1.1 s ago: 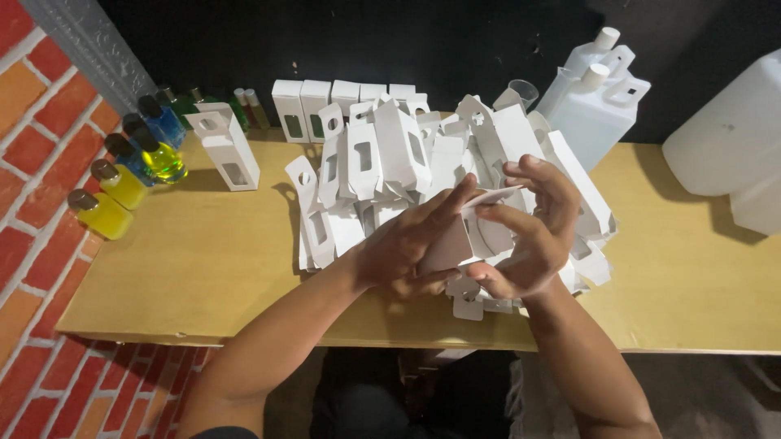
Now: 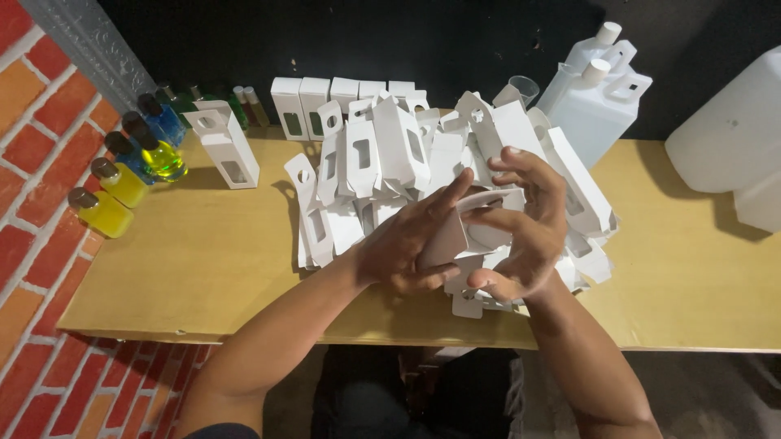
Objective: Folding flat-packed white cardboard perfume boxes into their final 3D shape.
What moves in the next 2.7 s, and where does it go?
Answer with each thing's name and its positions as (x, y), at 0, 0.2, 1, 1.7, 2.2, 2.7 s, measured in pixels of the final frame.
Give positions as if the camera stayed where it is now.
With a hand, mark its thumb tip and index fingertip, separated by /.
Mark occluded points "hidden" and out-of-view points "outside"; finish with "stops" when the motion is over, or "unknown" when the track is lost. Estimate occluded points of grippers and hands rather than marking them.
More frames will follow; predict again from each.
left hand: (455, 270)/(461, 178) (450, 271)/(452, 169) (465, 261)/(481, 192) (466, 262)/(486, 191) (470, 264)/(486, 190) (464, 258)/(470, 193)
right hand: (471, 288)/(466, 221) (467, 285)/(494, 202) (438, 291)/(462, 228) (436, 291)/(460, 232) (446, 294)/(457, 232) (459, 274)/(453, 227)

